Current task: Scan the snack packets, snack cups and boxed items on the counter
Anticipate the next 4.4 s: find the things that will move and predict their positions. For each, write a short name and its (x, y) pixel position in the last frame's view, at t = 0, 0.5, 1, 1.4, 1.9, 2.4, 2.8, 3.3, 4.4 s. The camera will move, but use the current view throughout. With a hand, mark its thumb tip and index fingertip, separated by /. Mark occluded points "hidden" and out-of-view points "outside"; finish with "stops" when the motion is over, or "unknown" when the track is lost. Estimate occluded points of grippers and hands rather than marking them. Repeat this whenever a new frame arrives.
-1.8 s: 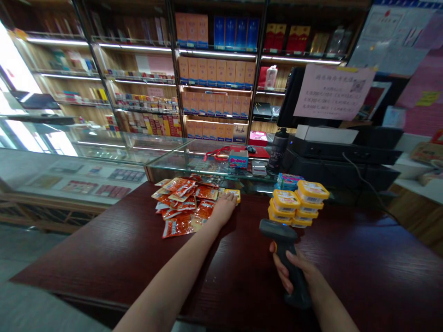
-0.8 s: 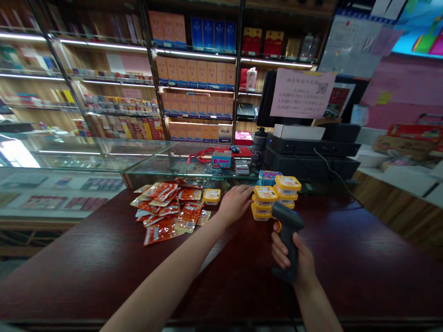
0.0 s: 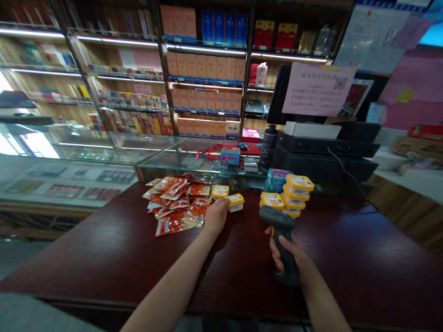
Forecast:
dark gray barcode scanner: (282, 240) (275, 244) (277, 244) (280, 243) (279, 243) (280, 244) (279, 243) (308, 233) (276, 246)
yellow snack cup: (235, 202) (232, 205) (233, 206) (226, 185) (220, 186) stops
yellow snack cup: (272, 201) (272, 201) (272, 201) (272, 201) (272, 201) (272, 201) (272, 201) (272, 201) (234, 204)
left hand: (227, 206)/(232, 203) (228, 210)/(231, 207) (228, 210)/(233, 206) (218, 189)/(224, 185) (211, 192)/(217, 187) (219, 198)/(223, 186) (221, 196)/(223, 184) (263, 210)/(268, 201) (227, 209)/(231, 204)
right hand: (278, 236)/(269, 233) (266, 242)/(266, 241) (269, 242)/(265, 239) (272, 240)/(262, 228) (273, 240)/(264, 227) (273, 239)/(264, 227) (273, 239)/(264, 230) (309, 228)/(295, 221) (269, 247)/(266, 243)

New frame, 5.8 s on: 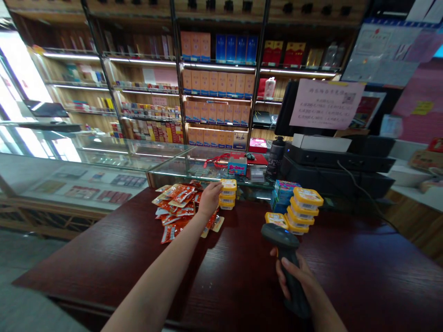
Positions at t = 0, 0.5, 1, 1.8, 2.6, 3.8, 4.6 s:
dark gray barcode scanner: (287, 260) (285, 261) (322, 262) (298, 254) (280, 243) (281, 252) (283, 251)
yellow snack cup: (276, 220) (276, 220) (278, 222) (259, 211) (257, 210) (229, 175) (229, 175)
left hand: (220, 190)/(226, 187) (228, 197)/(233, 190) (267, 231)/(274, 219) (252, 215)/(254, 212) (250, 215)/(253, 213) (221, 184)/(225, 176) (228, 192)/(226, 181)
right hand: (280, 257)/(273, 254) (279, 257)/(272, 254) (309, 249)/(303, 247) (283, 258)/(291, 259) (290, 257)/(286, 237) (293, 264)/(287, 247) (294, 263)/(288, 248)

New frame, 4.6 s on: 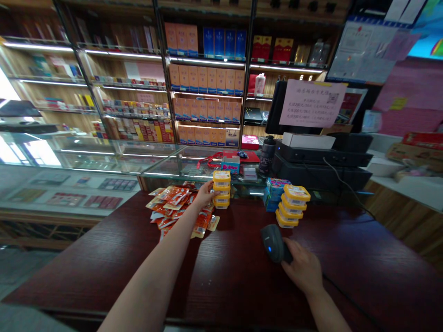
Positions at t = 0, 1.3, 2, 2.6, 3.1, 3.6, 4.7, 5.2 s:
dark gray barcode scanner: (276, 245) (315, 249) (275, 238) (276, 237) (278, 243) (280, 245) (281, 244) (308, 240)
yellow snack cup: (296, 194) (296, 189) (242, 210) (242, 212) (238, 213) (233, 213) (239, 199) (241, 202)
left hand: (222, 193)/(220, 182) (283, 194)/(289, 191) (235, 217)/(236, 216) (234, 218)/(237, 217) (230, 220)/(236, 217) (235, 220)/(237, 218) (241, 205)/(242, 204) (281, 210)/(287, 200)
right hand: (286, 255)/(281, 242) (310, 248)/(317, 242) (272, 252)/(272, 241) (275, 250)/(275, 240) (286, 253)/(283, 241) (286, 254)/(286, 242) (290, 254)/(286, 241) (307, 244)/(315, 237)

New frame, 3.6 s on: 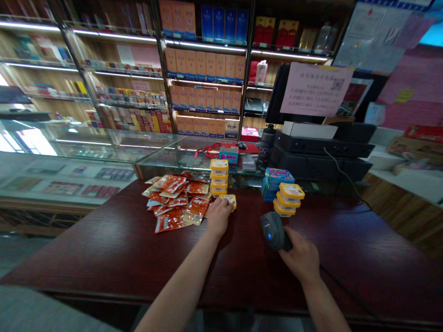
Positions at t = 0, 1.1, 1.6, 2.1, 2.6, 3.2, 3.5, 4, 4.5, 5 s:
dark gray barcode scanner: (275, 232) (277, 232) (304, 228) (306, 228) (270, 227) (273, 233) (273, 228) (275, 233) stops
yellow snack cup: (229, 202) (236, 188) stops
yellow snack cup: (291, 192) (291, 192) (291, 192) (282, 186) (238, 202) (238, 203) (243, 202) (241, 183) stops
left hand: (231, 209)/(233, 207) (238, 195)/(238, 194) (278, 198)/(284, 189) (272, 192)/(277, 188) (231, 208)/(233, 206) (231, 208)/(233, 206) (234, 208)/(238, 204) (235, 187)/(238, 186) (235, 191)/(237, 188) (247, 203)/(248, 200)
right hand: (281, 241)/(281, 230) (285, 241)/(282, 229) (302, 231)/(310, 225) (305, 233)/(312, 226) (270, 238)/(269, 229) (273, 245)/(270, 237) (282, 239)/(279, 227) (284, 241)/(281, 231) stops

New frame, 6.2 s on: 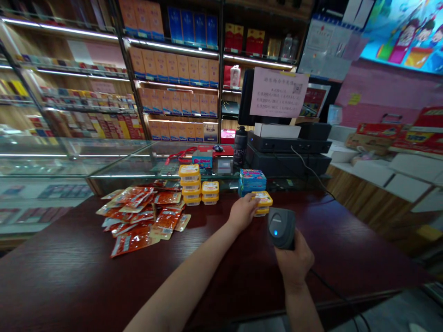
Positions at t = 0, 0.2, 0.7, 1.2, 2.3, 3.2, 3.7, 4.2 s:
dark gray barcode scanner: (282, 230) (280, 229) (254, 232) (250, 239) (259, 237) (259, 239) (271, 227) (274, 227)
yellow snack cup: (262, 199) (262, 199) (220, 212) (216, 212) (213, 182) (209, 182) stops
left hand: (256, 208)/(259, 201) (255, 207)/(259, 202) (212, 217)/(213, 215) (209, 220)/(208, 219) (207, 189)/(210, 188) (208, 191)/(211, 187) (246, 219)/(250, 212) (247, 215)/(248, 214)
right hand: (280, 232)/(285, 228) (279, 232)/(284, 227) (261, 243)/(258, 230) (250, 254)/(247, 246) (266, 243)/(264, 233) (267, 244)/(264, 232) (276, 238)/(278, 228) (278, 237)/(281, 227)

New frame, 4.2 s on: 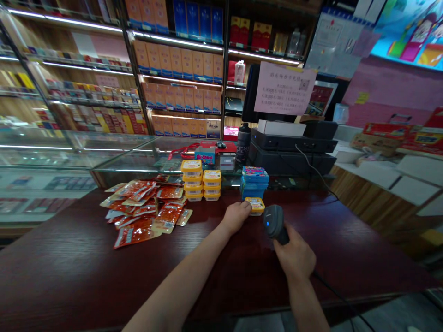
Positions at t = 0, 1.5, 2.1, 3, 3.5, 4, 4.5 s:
dark gray barcode scanner: (276, 225) (256, 228) (254, 232) (256, 232) (260, 228) stops
yellow snack cup: (255, 206) (222, 207) (213, 164) (213, 168) stops
flat blue and pink box: (255, 172) (255, 172) (255, 172) (255, 172) (255, 172) (256, 174) (237, 191)
left hand: (248, 212)/(250, 211) (213, 217)/(217, 214) (203, 172)/(206, 171) (211, 179)/(215, 174) (244, 186)/(248, 177) (254, 179)/(254, 182) (224, 195)/(226, 195)
right hand: (279, 235)/(283, 224) (262, 238)/(261, 226) (264, 241)/(261, 230) (264, 240)/(262, 230) (267, 238)/(266, 229) stops

